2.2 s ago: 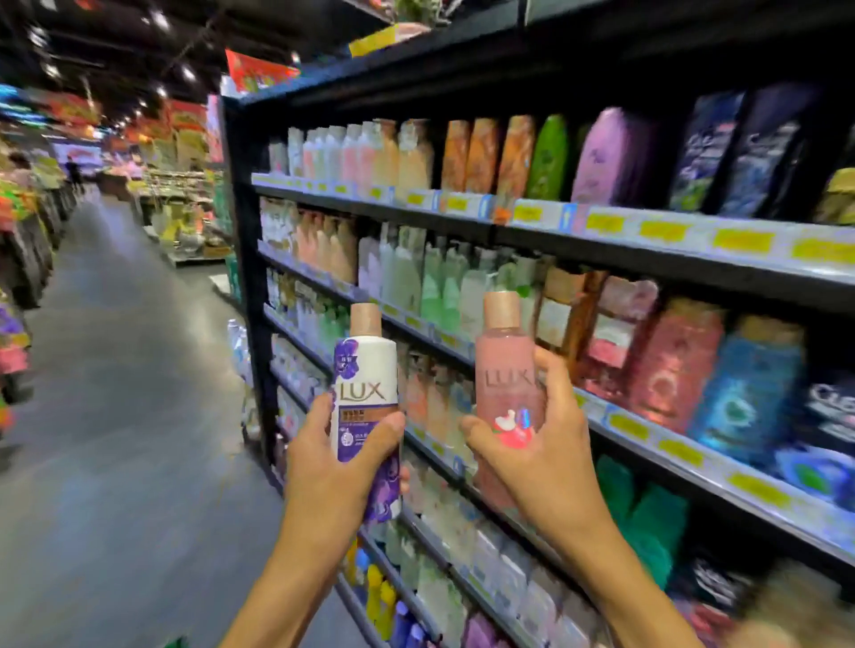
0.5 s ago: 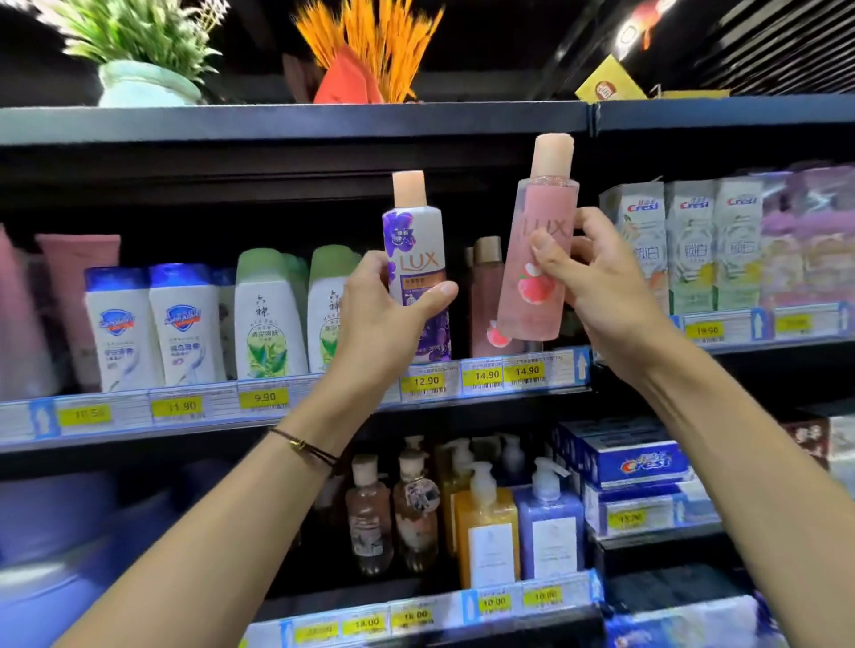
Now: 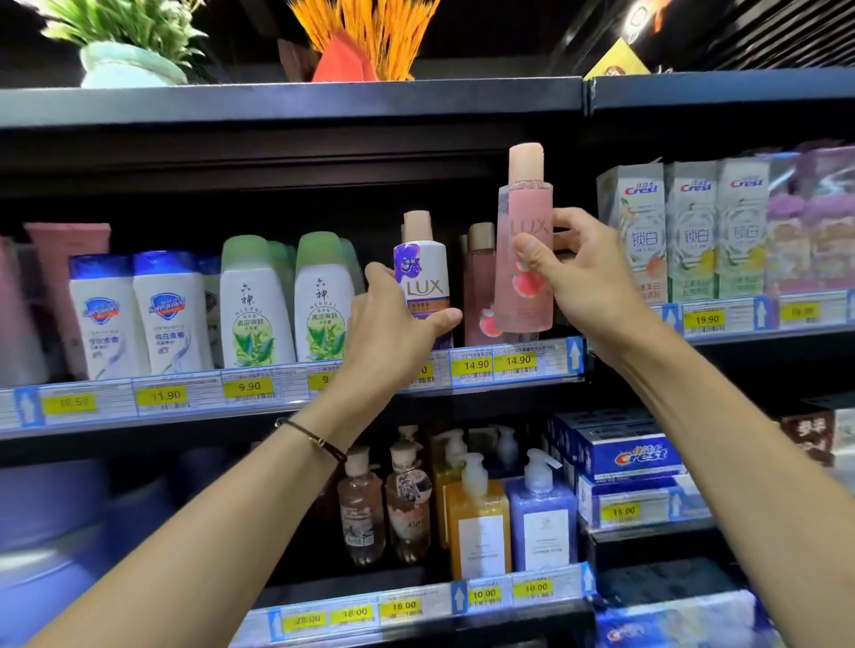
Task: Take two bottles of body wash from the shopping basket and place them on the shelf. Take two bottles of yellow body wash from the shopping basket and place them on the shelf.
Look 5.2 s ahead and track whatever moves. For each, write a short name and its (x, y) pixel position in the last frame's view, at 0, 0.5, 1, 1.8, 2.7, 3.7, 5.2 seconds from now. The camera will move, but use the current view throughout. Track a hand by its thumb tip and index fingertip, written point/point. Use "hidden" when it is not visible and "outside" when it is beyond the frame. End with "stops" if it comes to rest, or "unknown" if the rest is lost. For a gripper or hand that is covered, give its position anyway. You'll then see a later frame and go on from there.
pink LUX bottle: (525, 247) (510, 267) (496, 286) stops
left hand: (457, 306)/(403, 288) (456, 314)/(399, 293) (376, 371)/(358, 359) (311, 405)/(310, 358) unknown
right hand: (519, 235)/(528, 220) (503, 258)/(513, 248) (494, 286)/(506, 279) (416, 326)/(429, 273) unknown

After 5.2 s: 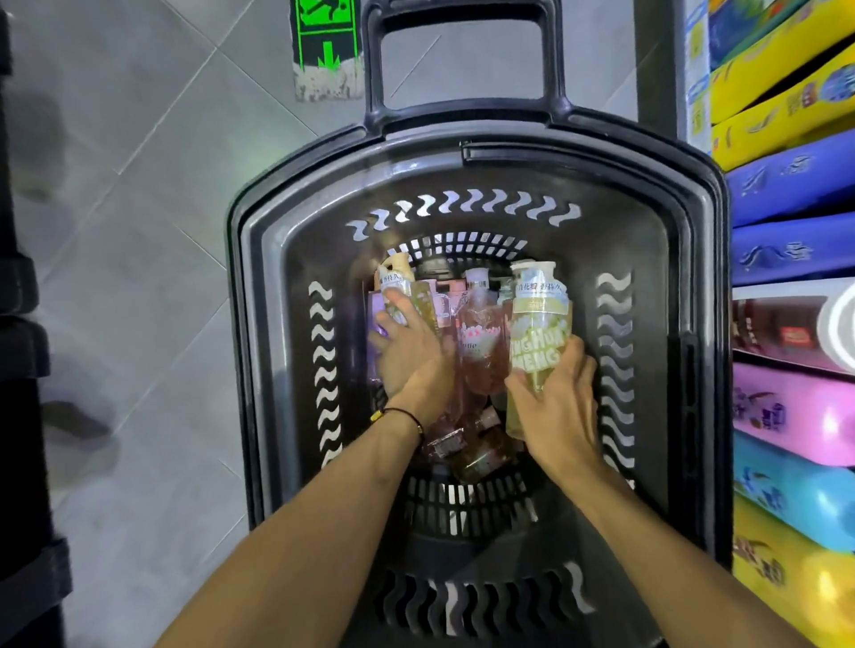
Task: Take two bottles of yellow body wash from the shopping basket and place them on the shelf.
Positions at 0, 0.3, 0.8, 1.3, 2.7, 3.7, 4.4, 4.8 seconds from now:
yellow Ying Hua Meng pump bottle: (406, 321) (428, 354) (379, 456) hidden hidden hidden hidden hidden
yellow Ying Hua Meng pump bottle: (538, 350) (535, 355) (796, 451) hidden hidden hidden hidden hidden
left hand: (452, 337)/(384, 291) (469, 344)/(418, 340) (538, 548)/(364, 355) unknown
right hand: (516, 373)/(567, 340) (510, 372)/(561, 334) (767, 508)/(822, 344) unknown

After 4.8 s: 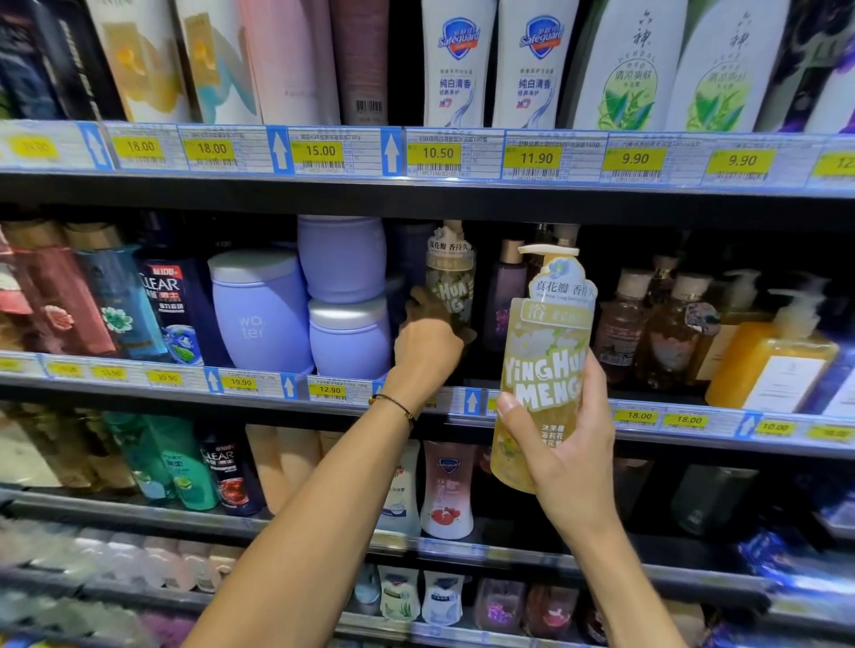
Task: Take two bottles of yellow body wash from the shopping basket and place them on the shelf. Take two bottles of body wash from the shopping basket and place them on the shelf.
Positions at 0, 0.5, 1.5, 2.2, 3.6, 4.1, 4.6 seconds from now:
yellow Ying Hua Meng pump bottle: (450, 287) (425, 282) (425, 282) (425, 282) hidden hidden hidden
yellow Ying Hua Meng pump bottle: (544, 374) (521, 352) (453, 321) (444, 312) hidden hidden hidden
left hand: (459, 332)/(418, 305) (365, 396)/(360, 375) (346, 404)/(338, 375) (346, 405)/(337, 374) outside outside outside
right hand: (504, 399)/(560, 334) (492, 375)/(527, 332) (420, 348)/(464, 330) (430, 350)/(482, 324) outside outside outside

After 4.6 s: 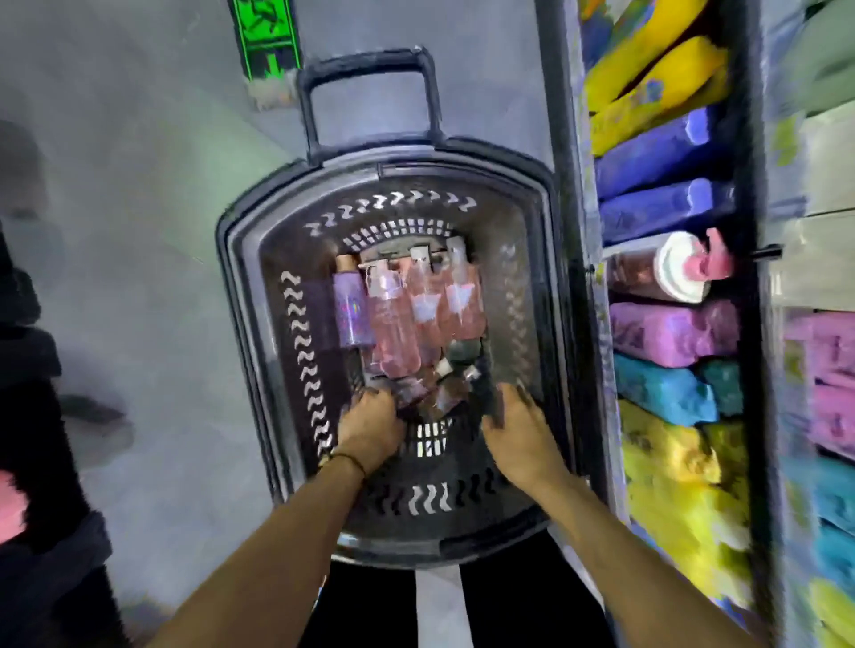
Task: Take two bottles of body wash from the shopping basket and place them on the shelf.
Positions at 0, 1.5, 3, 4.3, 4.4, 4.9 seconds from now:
small pink bottle with white cap: (405, 391) (371, 358) hidden hidden hidden hidden
left hand: (401, 421)/(389, 396) (390, 377)/(375, 366) unknown
right hand: (486, 415)/(498, 383) (437, 378)/(457, 390) unknown

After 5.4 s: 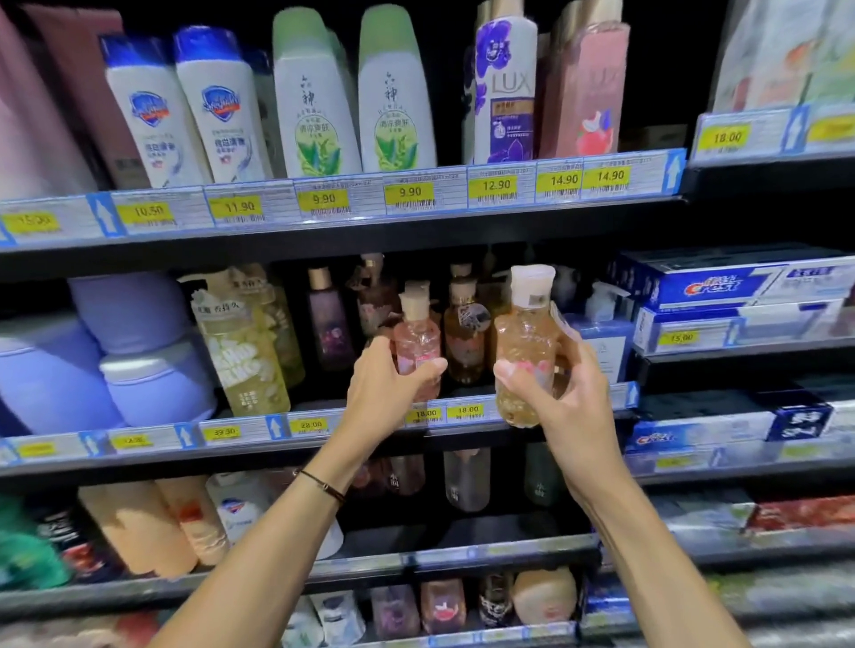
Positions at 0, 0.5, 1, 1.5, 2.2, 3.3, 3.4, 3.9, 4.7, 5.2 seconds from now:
small amber bottle with white cap: (526, 350) (483, 339) (472, 347) stops
left hand: (446, 360)/(406, 366) (444, 368)/(406, 376) (369, 430)/(345, 398) (368, 434)/(346, 397) (301, 473)/(284, 428) outside outside outside outside outside
right hand: (498, 364)/(527, 318) (460, 352)/(494, 314) (454, 362)/(479, 354) (452, 371)/(494, 349) (362, 469)/(365, 429) outside outside outside outside outside

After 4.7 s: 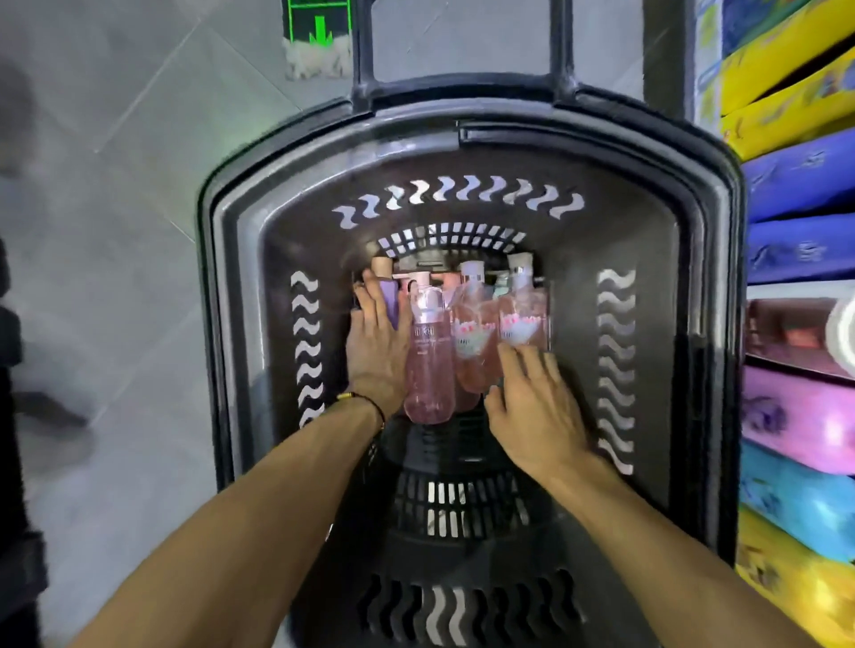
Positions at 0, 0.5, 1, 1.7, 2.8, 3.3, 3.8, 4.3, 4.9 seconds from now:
lilac LUX bottle with gold cap: (385, 305) (385, 318) (382, 337) (378, 384) hidden hidden hidden hidden hidden
pink Kustie pump bottle: (474, 333) (474, 333) (466, 334) (489, 352) hidden hidden hidden hidden hidden
left hand: (403, 340)/(398, 285) (406, 375)/(405, 301) (414, 355)/(350, 321) (424, 413)/(372, 364) unknown
right hand: (493, 391)/(504, 345) (466, 348)/(505, 289) (469, 342)/(500, 303) (467, 350)/(506, 331) unknown

